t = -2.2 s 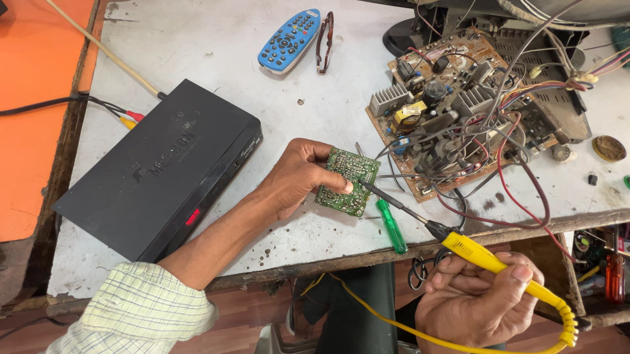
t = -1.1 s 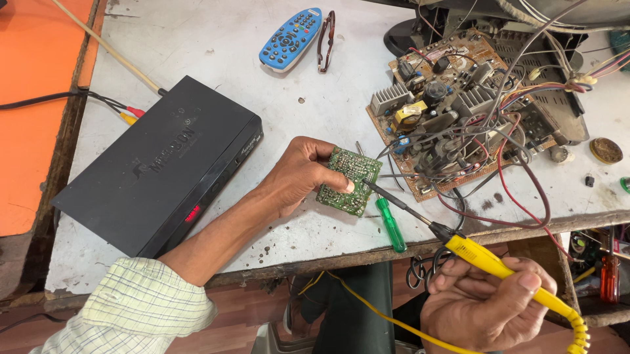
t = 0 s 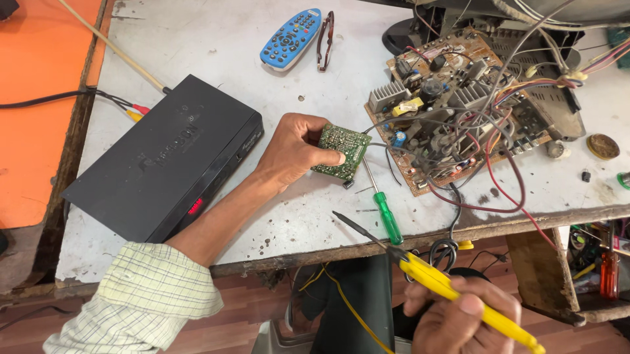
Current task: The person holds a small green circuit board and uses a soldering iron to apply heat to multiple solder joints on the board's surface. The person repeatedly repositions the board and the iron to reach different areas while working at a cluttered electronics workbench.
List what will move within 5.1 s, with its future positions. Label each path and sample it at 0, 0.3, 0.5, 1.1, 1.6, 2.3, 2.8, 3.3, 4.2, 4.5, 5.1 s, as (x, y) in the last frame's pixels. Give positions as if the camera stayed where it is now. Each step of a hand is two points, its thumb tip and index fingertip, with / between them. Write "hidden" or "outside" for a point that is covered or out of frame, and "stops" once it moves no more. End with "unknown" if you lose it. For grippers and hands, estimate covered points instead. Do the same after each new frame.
yellow soldering iron: (415, 267) (384, 245) (379, 242) (376, 240) (427, 257) (435, 238) (443, 241) (454, 255) (450, 285) (434, 291) (423, 274)
right hand: (471, 299)/(467, 284) (427, 268)/(424, 256) (420, 262)/(416, 251) (419, 257)/(413, 248) (491, 283)/(484, 273) (503, 261)/(477, 255) (515, 266)/(485, 261) (529, 287)/(504, 278) (528, 317)/(504, 305) (496, 314)/(473, 302) (471, 292)/(449, 280)

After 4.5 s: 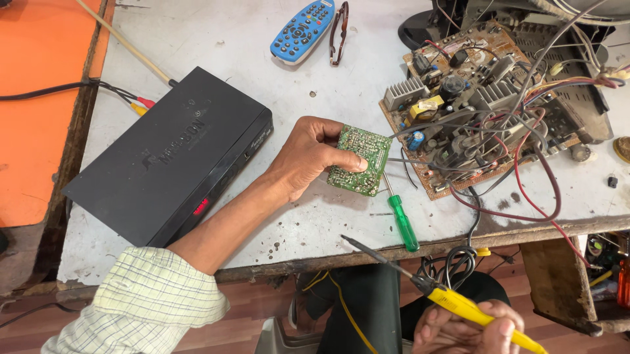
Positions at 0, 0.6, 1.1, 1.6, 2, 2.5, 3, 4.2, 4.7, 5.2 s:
small green circuit board: (359, 161) (361, 157) (366, 158) (360, 182) (362, 188) (362, 186) (375, 197) (374, 197) (373, 200) (372, 210)
yellow soldering iron: (445, 298) (434, 279) (379, 342) (473, 301) (440, 253) (475, 282) (443, 183) (447, 180) (446, 182) (442, 186)
left hand: (360, 166)/(364, 153) (362, 161)/(364, 152) (367, 164)/(369, 151) (361, 188)/(367, 173) (362, 194)/(366, 183) (359, 190)/(367, 180) (355, 213)/(380, 187) (372, 235)/(390, 145) (374, 244)/(393, 146) (377, 252)/(396, 159)
right hand: (511, 324)/(486, 311) (484, 299)/(461, 286) (404, 334)/(391, 321) (434, 306)/(448, 302) (428, 292)/(449, 255) (533, 334)/(501, 287) (367, 239)/(424, 213) (364, 245)/(431, 205) (363, 244)/(431, 207) (373, 241)/(428, 213)

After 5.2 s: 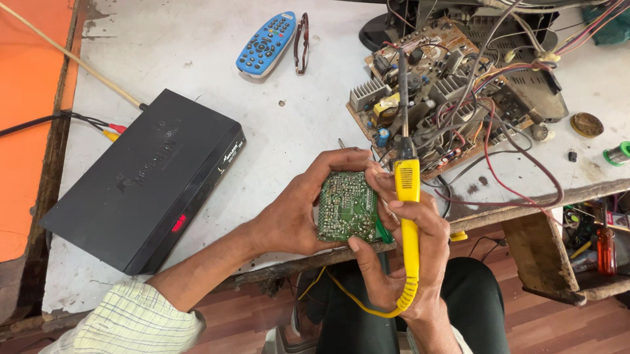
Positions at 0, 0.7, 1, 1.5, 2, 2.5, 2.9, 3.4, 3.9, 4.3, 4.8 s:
small green circuit board: (348, 206) (346, 204) (349, 204) (349, 202) (351, 202) (352, 202) (360, 204) (354, 190) (347, 188) (345, 187) (335, 155)
yellow soldering iron: (408, 176) (411, 175) (416, 173) (417, 176) (422, 174) (424, 174) (445, 192) (421, 201) (407, 203) (402, 203) (455, 277)
left hand: (358, 246)/(366, 156) (359, 244)/(365, 161) (361, 239)/(361, 147) (361, 237)/(366, 158) (351, 233)/(368, 158) (359, 233)/(367, 154) (364, 235)/(360, 149) (344, 224)/(362, 180) (340, 216)/(356, 181) (335, 213)/(352, 181) (330, 193)/(340, 119)
right hand: (351, 237)/(397, 203) (359, 232)/(404, 203) (362, 231)/(410, 199) (367, 230)/(411, 203) (362, 228)/(415, 202) (365, 225)/(416, 202) (369, 229)/(431, 221) (356, 228)/(403, 225) (352, 224)/(391, 228) (349, 222)/(385, 226) (446, 301)/(425, 260)

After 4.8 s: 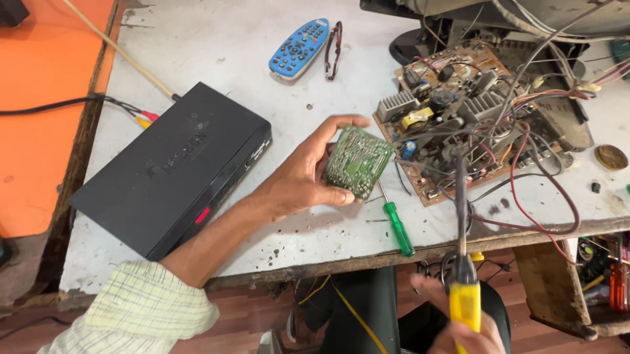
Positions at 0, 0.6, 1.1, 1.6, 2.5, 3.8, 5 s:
small green circuit board: (357, 162) (366, 160) (367, 168) (367, 170) (362, 174) (366, 189) (366, 189)
yellow soldering iron: (465, 299) (418, 310) (414, 308) (414, 311) (468, 318) (452, 290) (468, 300)
left hand: (349, 200)/(366, 128) (355, 195)/(376, 129) (360, 204)/(381, 141) (360, 205)/(378, 139) (356, 214)/(372, 141) (361, 230)/(378, 156) (362, 230)/(376, 155)
right hand: (453, 322)/(434, 278) (456, 337)/(433, 310) (454, 337)/(433, 305) (453, 339)/(434, 310) (539, 348)/(482, 315) (510, 305)/(460, 283) (534, 321)/(478, 292)

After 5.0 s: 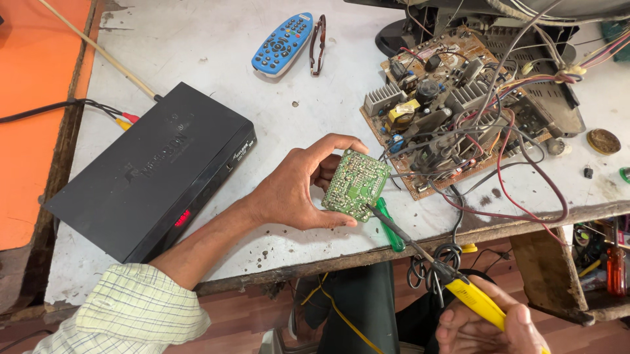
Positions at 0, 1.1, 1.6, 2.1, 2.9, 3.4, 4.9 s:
small green circuit board: (355, 185) (342, 182) (323, 176) (326, 176) (345, 175) (346, 158) (349, 157)
yellow soldering iron: (465, 291) hidden outside outside (498, 263) (423, 311) (417, 323)
left hand: (353, 226)/(364, 151) (341, 224)/(350, 150) (323, 212)/(327, 146) (327, 213)/(331, 146) (345, 218)/(347, 141) (349, 198)/(347, 127) (352, 198)/(350, 126)
right hand: (531, 309)/(475, 282) outside outside outside (539, 313)/(503, 298) (474, 331)/(449, 314) (437, 331)/(439, 321)

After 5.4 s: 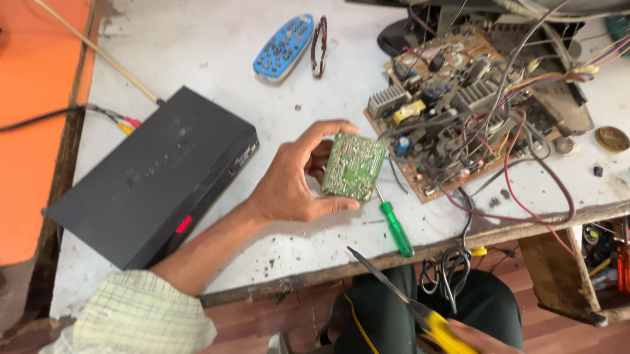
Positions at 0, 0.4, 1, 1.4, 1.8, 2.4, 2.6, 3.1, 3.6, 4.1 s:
small green circuit board: (353, 167) (355, 177) (355, 180) (354, 182) (356, 184) (353, 160) stops
yellow soldering iron: (440, 329) (470, 295) (457, 285) (454, 286) (455, 292) (441, 308) (396, 302) (387, 294) (390, 280) (383, 268)
left hand: (356, 209)/(354, 132) (358, 221)/(359, 143) (358, 225)/(359, 146) (355, 227)/(357, 147) (358, 227)/(360, 148) (358, 205)/(352, 127) (360, 204)/(354, 126) (363, 205)/(357, 126) (363, 201)/(355, 121) (363, 202)/(354, 120)
right hand: (491, 336)/(467, 318) (542, 316)/(483, 287) (519, 296)/(466, 276) (516, 299)/(465, 278) (525, 313)/(472, 286) (502, 326)/(459, 309) (442, 314)/(415, 301) (430, 299)/(406, 292) (431, 290)/(407, 276) (423, 272)/(402, 260)

